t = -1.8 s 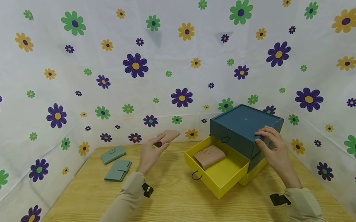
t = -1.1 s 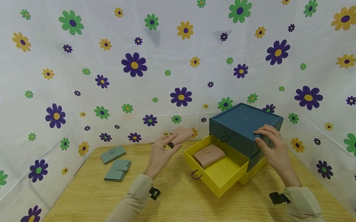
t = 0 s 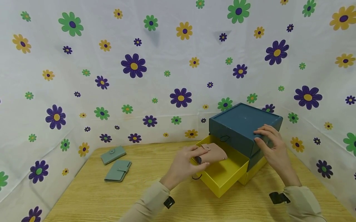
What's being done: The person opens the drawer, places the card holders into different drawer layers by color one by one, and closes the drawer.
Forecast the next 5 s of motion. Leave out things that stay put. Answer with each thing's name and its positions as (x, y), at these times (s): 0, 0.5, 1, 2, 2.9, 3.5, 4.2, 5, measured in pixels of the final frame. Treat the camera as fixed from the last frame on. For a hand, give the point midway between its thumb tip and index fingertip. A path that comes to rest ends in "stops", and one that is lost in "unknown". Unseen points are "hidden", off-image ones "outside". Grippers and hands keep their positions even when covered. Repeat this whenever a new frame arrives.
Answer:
pink card holder: (211, 155) (222, 163) (227, 165) stops
left hand: (202, 154) (214, 161) (220, 160) (218, 163) (205, 156) (194, 167) (194, 172) (194, 174)

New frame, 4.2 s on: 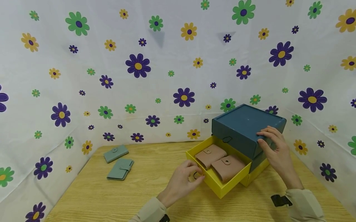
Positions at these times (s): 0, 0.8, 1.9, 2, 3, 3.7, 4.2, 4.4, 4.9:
yellow drawer of green box tier: (217, 168) (218, 167) (217, 167) (217, 168) (223, 162) (227, 160) (228, 158) (229, 156) (231, 154)
left hand: (196, 172) (196, 174) (196, 175) (196, 175) (204, 167) (213, 161) (216, 159) (218, 157) (222, 155)

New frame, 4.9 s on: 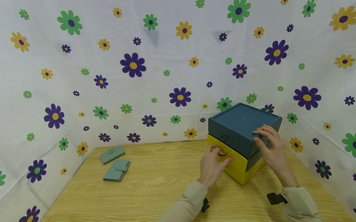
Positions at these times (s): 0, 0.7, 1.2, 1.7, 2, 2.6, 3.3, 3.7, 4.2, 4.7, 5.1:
yellow drawer of yellow box tier: (231, 170) (231, 170) (231, 170) (231, 170) (224, 176) (225, 174) (223, 174) (220, 177) (218, 179) stops
left hand: (219, 155) (221, 153) (217, 150) (213, 164) (215, 166) (215, 167) (211, 170) (206, 174) (202, 178) (198, 180) (195, 182)

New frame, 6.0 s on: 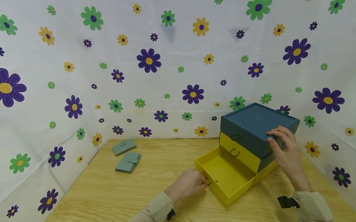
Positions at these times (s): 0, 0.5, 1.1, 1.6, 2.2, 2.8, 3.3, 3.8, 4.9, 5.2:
left hand: (200, 181) (201, 176) (186, 168) (167, 167) (149, 164) (133, 161) (128, 164) (129, 163) (131, 164) (132, 162)

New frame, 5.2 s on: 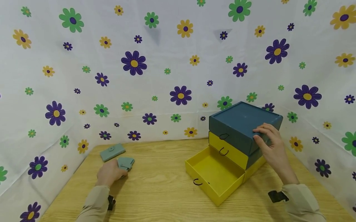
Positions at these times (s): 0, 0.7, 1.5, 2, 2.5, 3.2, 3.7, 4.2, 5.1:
green card holder with strap: (123, 165) (143, 155) (165, 149) (178, 148) (196, 152) (207, 159) (209, 161) (209, 164) (208, 165)
left hand: (120, 168) (138, 157) (158, 152) (171, 151) (186, 153) (196, 159) (201, 158) (202, 157) (192, 153)

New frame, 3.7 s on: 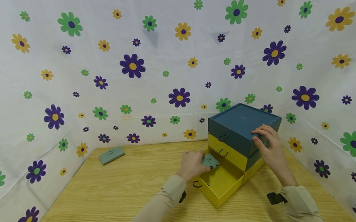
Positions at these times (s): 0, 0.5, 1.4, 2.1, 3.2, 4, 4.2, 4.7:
left hand: (200, 160) (201, 159) (191, 154) (171, 157) (137, 156) (119, 153) (112, 154) (110, 156)

